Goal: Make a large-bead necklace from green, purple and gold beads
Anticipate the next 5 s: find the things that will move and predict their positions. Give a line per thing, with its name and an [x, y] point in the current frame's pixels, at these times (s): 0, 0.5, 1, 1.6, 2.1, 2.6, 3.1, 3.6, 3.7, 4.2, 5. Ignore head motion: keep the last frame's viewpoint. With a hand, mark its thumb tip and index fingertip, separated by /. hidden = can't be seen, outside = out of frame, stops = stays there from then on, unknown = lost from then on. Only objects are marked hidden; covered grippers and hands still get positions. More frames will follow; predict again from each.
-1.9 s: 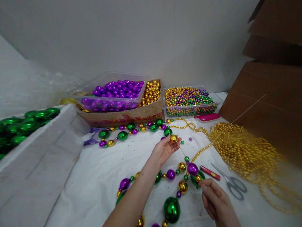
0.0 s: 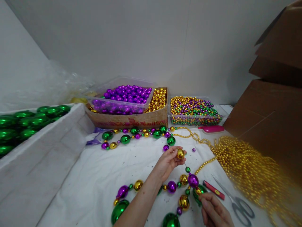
large-bead necklace strand: hidden [173, 187] [173, 187] [173, 184] [173, 183] [173, 184] [173, 184] [172, 188] [169, 184] [152, 178] [148, 191]
long beading needle: hidden [177, 151] [174, 145] [184, 145] [186, 142] [188, 136] [213, 125] [230, 123] [236, 124] [228, 127] [216, 156]
large gold bead: [180, 154] [183, 156] [179, 151] [187, 153] [194, 157] [196, 155] [203, 149] [214, 148] [218, 150] [208, 157] [198, 177]
left hand: [179, 151]/[182, 149] [180, 152]/[183, 151] [175, 141]/[178, 142] [182, 135]/[183, 137] [185, 133]/[186, 135] [182, 130]/[183, 129] [177, 161]/[178, 160] [172, 186]/[176, 184] [168, 182]/[172, 181] [147, 166]/[149, 162] [140, 160]/[144, 154]

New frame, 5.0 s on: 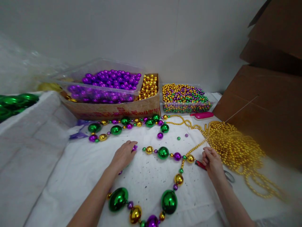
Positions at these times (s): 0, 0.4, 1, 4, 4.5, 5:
large-bead necklace strand: [144, 177] [145, 176] [148, 177] [144, 179] [149, 183] [146, 186]
left hand: [134, 150]/[137, 144] [136, 150]/[135, 143] [128, 163]/[123, 152] unknown

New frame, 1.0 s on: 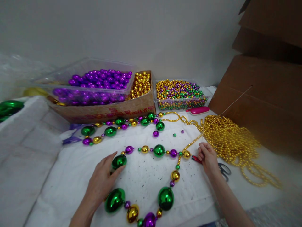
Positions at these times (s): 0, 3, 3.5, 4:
large-bead necklace strand: [144, 177] [140, 179] [144, 182] [142, 185]

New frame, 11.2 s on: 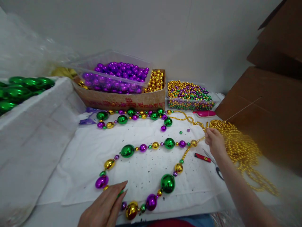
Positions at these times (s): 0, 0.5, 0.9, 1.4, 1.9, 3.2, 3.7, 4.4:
large-bead necklace strand: [144, 169] [145, 162] [146, 156] [145, 153] [143, 154] [142, 162] [142, 163] [147, 166]
long beading needle: [209, 115] [210, 120] [207, 136] [209, 140] [207, 141] stops
large gold bead: [194, 143] [195, 145] [194, 147] [192, 154] stops
left hand: [124, 200]/[126, 185] [165, 158]/[168, 155] [175, 144]/[177, 138] [167, 148]/[172, 140] [165, 151]/[170, 143] [164, 150]/[168, 142] [164, 149]/[168, 140] [153, 149]/[153, 142]
right hand: [206, 130]/[208, 132] [209, 134]/[209, 136] [205, 145]/[204, 146] stops

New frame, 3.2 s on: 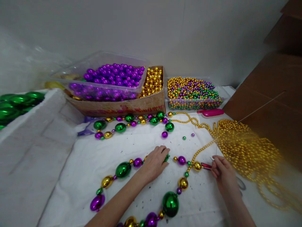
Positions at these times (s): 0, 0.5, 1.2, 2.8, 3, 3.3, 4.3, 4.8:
large-bead necklace strand: [142, 180] [142, 180] [148, 183] [153, 189] [153, 187] [147, 183] [146, 183] [144, 180]
long beading needle: [216, 149] [215, 149] [214, 150] hidden hidden [205, 118] [208, 117] [200, 121]
large gold bead: [197, 166] [198, 166] [198, 166] hidden hidden [191, 145] [193, 146] [193, 151]
left hand: [166, 163]/[170, 153] [166, 161]/[171, 150] [152, 166]/[153, 155] [113, 187]/[113, 179] [108, 181]/[108, 175] [110, 177]/[108, 169] [125, 193]/[127, 181] outside/[173, 194]

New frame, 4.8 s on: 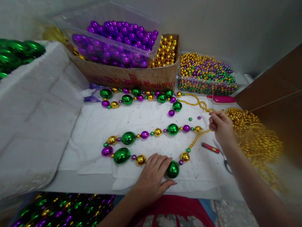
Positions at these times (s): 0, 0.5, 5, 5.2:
left hand: [175, 185]/[174, 162] [170, 178]/[169, 154] [129, 163]/[127, 146] [125, 166]/[127, 150]
right hand: [211, 114]/[213, 115] [209, 121]/[210, 122] [225, 114]/[230, 117] [227, 115]/[231, 117]

